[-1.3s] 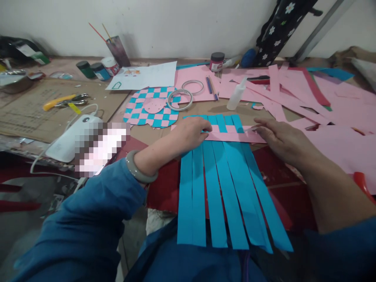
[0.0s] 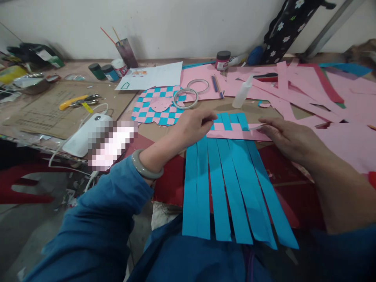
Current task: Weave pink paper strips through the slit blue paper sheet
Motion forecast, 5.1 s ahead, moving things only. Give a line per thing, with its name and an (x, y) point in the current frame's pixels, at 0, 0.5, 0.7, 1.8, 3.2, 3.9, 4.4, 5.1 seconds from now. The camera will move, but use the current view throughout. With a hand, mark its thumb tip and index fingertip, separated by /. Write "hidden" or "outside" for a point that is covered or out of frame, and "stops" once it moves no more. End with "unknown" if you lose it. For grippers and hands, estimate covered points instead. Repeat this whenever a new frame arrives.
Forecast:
slit blue paper sheet: (226, 175) (226, 175) (226, 175) (226, 175) (224, 168) (221, 171) (233, 165) (227, 168)
pink paper strip: (232, 135) (233, 135) (233, 135) (233, 136) (222, 109) (217, 110) (215, 108) (228, 94)
left hand: (209, 123)/(217, 122) (210, 120)/(219, 116) (209, 122)/(219, 118) (214, 136)/(217, 133) (210, 128)/(212, 134) (209, 129)/(209, 135) (209, 130)/(211, 133) (210, 135)/(214, 137)
right hand: (262, 126)/(257, 121) (260, 127)/(256, 121) (260, 127)/(255, 122) (256, 128)/(251, 122) (268, 223)/(253, 209) outside/(261, 236) outside/(324, 56) outside/(289, 17)

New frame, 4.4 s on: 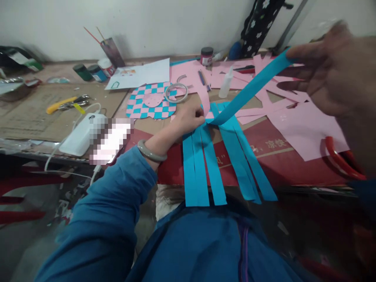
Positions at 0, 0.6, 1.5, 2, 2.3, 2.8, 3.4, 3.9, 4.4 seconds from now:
slit blue paper sheet: (224, 149) (220, 152) (221, 150) (220, 154) (219, 156) (218, 159) (220, 162) stops
pink paper strip: (204, 98) (214, 84) (228, 120) (228, 121) (225, 121) (220, 121) stops
left hand: (200, 119)/(202, 121) (202, 122)/(205, 124) (214, 125)/(212, 125) (213, 125)/(213, 125) unknown
right hand: (332, 15)/(284, 47) outside/(254, 16) outside/(227, 21) unknown

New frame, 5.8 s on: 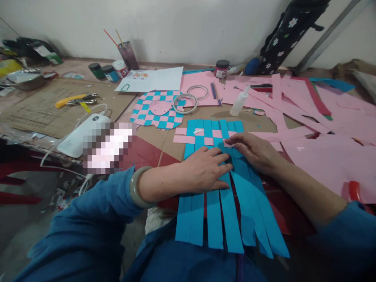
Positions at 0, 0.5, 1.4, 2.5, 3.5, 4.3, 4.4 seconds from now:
slit blue paper sheet: (222, 188) (221, 182) (218, 180) (216, 181) (214, 174) stops
pink paper strip: (227, 143) (229, 143) (232, 143) (224, 144) (220, 141) stops
left hand: (229, 187)/(230, 168) (217, 174)/(222, 159) (225, 132)/(212, 145) (228, 134)/(218, 140) (213, 134)/(208, 139) (212, 135)/(209, 141) (213, 136)/(210, 142)
right hand: (234, 142)/(229, 141) (238, 135)/(232, 135) (234, 136)/(231, 138) (230, 144)/(227, 147) (220, 142)/(219, 144) (224, 144)/(217, 143) (224, 144)/(218, 144)

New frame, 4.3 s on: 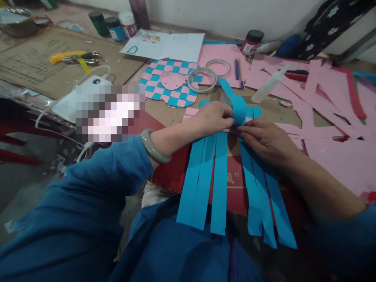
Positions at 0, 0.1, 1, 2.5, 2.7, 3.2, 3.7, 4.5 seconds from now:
pink paper strip: (235, 129) (235, 129) (238, 130) (255, 134) (244, 131) (238, 131) (239, 131) (230, 129)
left hand: (229, 120)/(224, 126) (229, 121)/(225, 127) (227, 125)/(221, 130) (222, 136)/(220, 142) (222, 133)/(223, 139) (215, 127)/(218, 132) (210, 125)/(216, 130) (202, 114)/(202, 112)
right hand: (240, 132)/(230, 131) (239, 132)/(231, 132) (241, 131)/(232, 133) (255, 148)/(245, 158) (258, 142)/(247, 149) (246, 141)/(230, 139) (239, 144)/(227, 140) (223, 153)/(223, 127)

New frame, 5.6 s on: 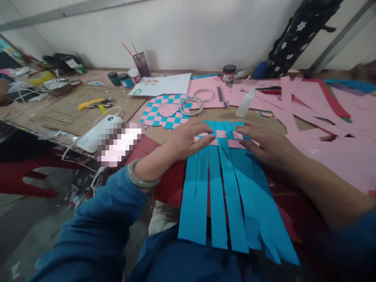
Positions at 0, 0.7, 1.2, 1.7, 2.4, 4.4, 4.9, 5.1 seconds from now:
pink paper strip: (232, 143) (240, 145) (238, 144) (238, 144) (248, 145) (253, 142) (253, 146) (249, 147)
left hand: (216, 138)/(214, 135) (222, 179)/(224, 161) (236, 215)/(245, 180) unknown
right hand: (240, 139)/(230, 133) (256, 144)/(244, 139) (255, 195)/(243, 176) (268, 181)/(254, 166) (281, 140)/(268, 138) (255, 119)/(261, 127) (252, 124)/(255, 131) (245, 136)/(244, 139)

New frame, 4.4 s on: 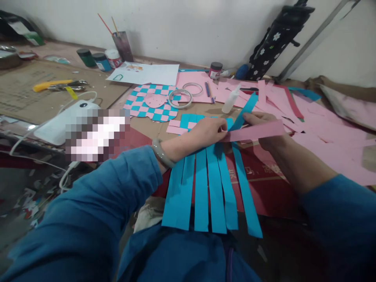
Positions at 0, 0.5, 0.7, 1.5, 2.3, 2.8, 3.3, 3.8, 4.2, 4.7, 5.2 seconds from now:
pink paper strip: (236, 136) (236, 139) (233, 140) (227, 138) (234, 137) (217, 139) stops
left hand: (223, 132)/(226, 132) (222, 136)/(224, 133) (223, 136)/(228, 133) (221, 133)/(218, 138) (222, 149)/(220, 148) (220, 199)/(223, 172) (223, 212)/(231, 176) (229, 211)/(234, 176) stops
right hand: (238, 115)/(243, 122) (236, 118)/(239, 125) (231, 129)/(229, 132) (235, 132)/(229, 131) (244, 160)/(238, 153) (240, 184)/(232, 169) (231, 158)/(225, 145) (231, 147)/(225, 138) (223, 142)/(217, 136) (223, 144)/(215, 140) (234, 143)/(227, 137)

